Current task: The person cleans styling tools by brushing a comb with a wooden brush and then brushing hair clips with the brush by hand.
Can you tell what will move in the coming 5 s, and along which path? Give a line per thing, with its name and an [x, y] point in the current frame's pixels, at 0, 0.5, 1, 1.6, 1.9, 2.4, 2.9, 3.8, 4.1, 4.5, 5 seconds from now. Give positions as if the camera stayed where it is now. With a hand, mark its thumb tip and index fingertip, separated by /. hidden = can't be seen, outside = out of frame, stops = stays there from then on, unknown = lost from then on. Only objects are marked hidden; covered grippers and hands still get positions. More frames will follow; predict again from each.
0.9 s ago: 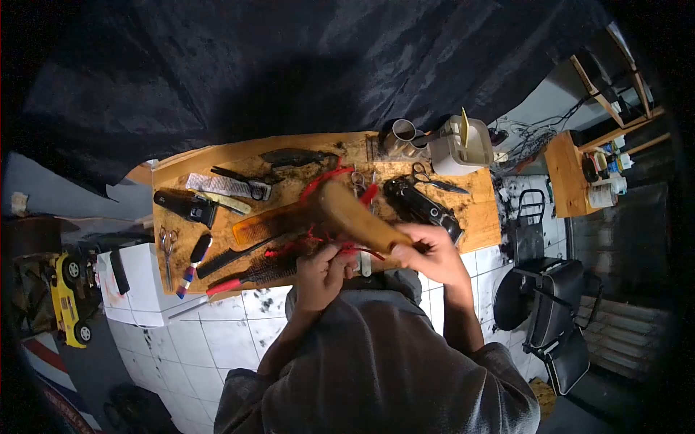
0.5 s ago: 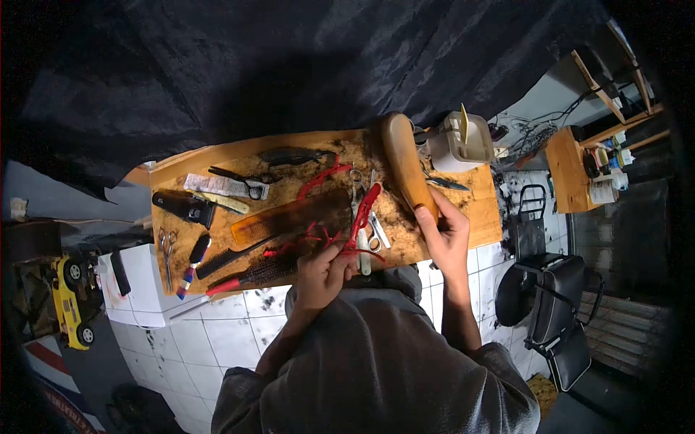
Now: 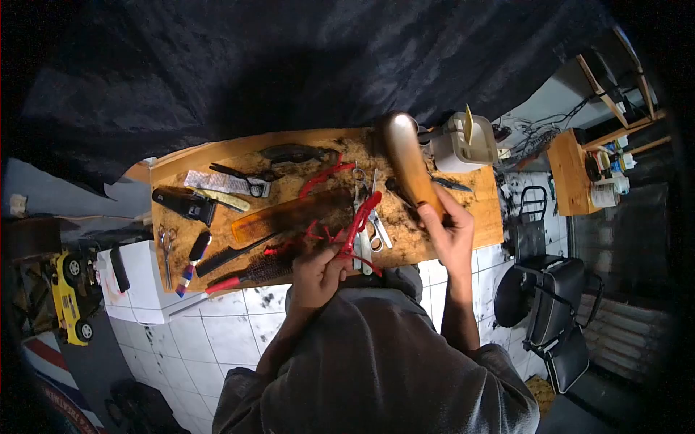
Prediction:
wooden brush: [410, 168] [382, 197] [363, 211] [348, 228] [390, 212] [406, 171] [387, 186] [346, 241] [393, 180] [381, 194] [361, 220]
red hair clip: [359, 225] [358, 228] [349, 236] [359, 200] [332, 203] [351, 215] [352, 218] [357, 218] [357, 227] [363, 241] [357, 253]
left hand: [338, 256]/[348, 248] [345, 253]/[349, 245] [340, 252]/[347, 244] [337, 245]/[341, 243] [337, 240]/[340, 236] [343, 246]/[352, 239] [339, 240]/[346, 237] [338, 246]/[349, 241] [351, 249]/[354, 237] [361, 263]/[356, 254] [349, 254]/[356, 237]
right hand: [420, 208]/[425, 186] [405, 231]/[412, 205] [399, 243]/[401, 217] [388, 250]/[381, 257] [412, 252]/[400, 241] [417, 212]/[424, 192] [401, 228]/[412, 204] [383, 266]/[383, 236] [405, 223]/[415, 201] [403, 232]/[412, 209] [395, 255]/[397, 228]

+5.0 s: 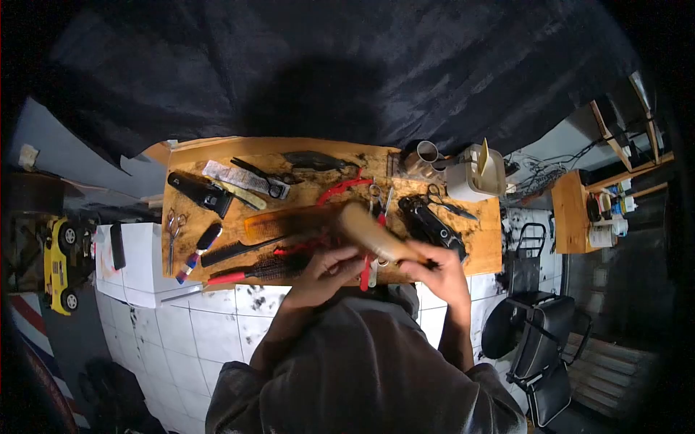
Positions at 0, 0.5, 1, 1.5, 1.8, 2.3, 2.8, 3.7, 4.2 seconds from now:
wooden brush: [375, 233] [364, 267] [361, 261] [391, 218] [364, 246] [360, 270] [392, 221] [361, 250] [360, 277]
red hair clip: [367, 264] [362, 232] [358, 229] [357, 247] [365, 226] [361, 232] [355, 243] [363, 232] [357, 234]
left hand: [359, 264]/[367, 249] [353, 250]/[366, 242] [350, 253]/[355, 236] [350, 249]/[361, 244] [348, 245]/[362, 244] [347, 242]/[359, 235] [346, 244]/[362, 235] [348, 243]/[360, 240] [347, 242]/[357, 233]
right hand: [403, 270]/[407, 245] [396, 290]/[394, 265] [393, 286]/[393, 262] [406, 258]/[410, 236] [393, 277]/[398, 251] [390, 294]/[388, 266] [408, 260]/[415, 237] [390, 279]/[395, 253] [393, 298]/[391, 269]

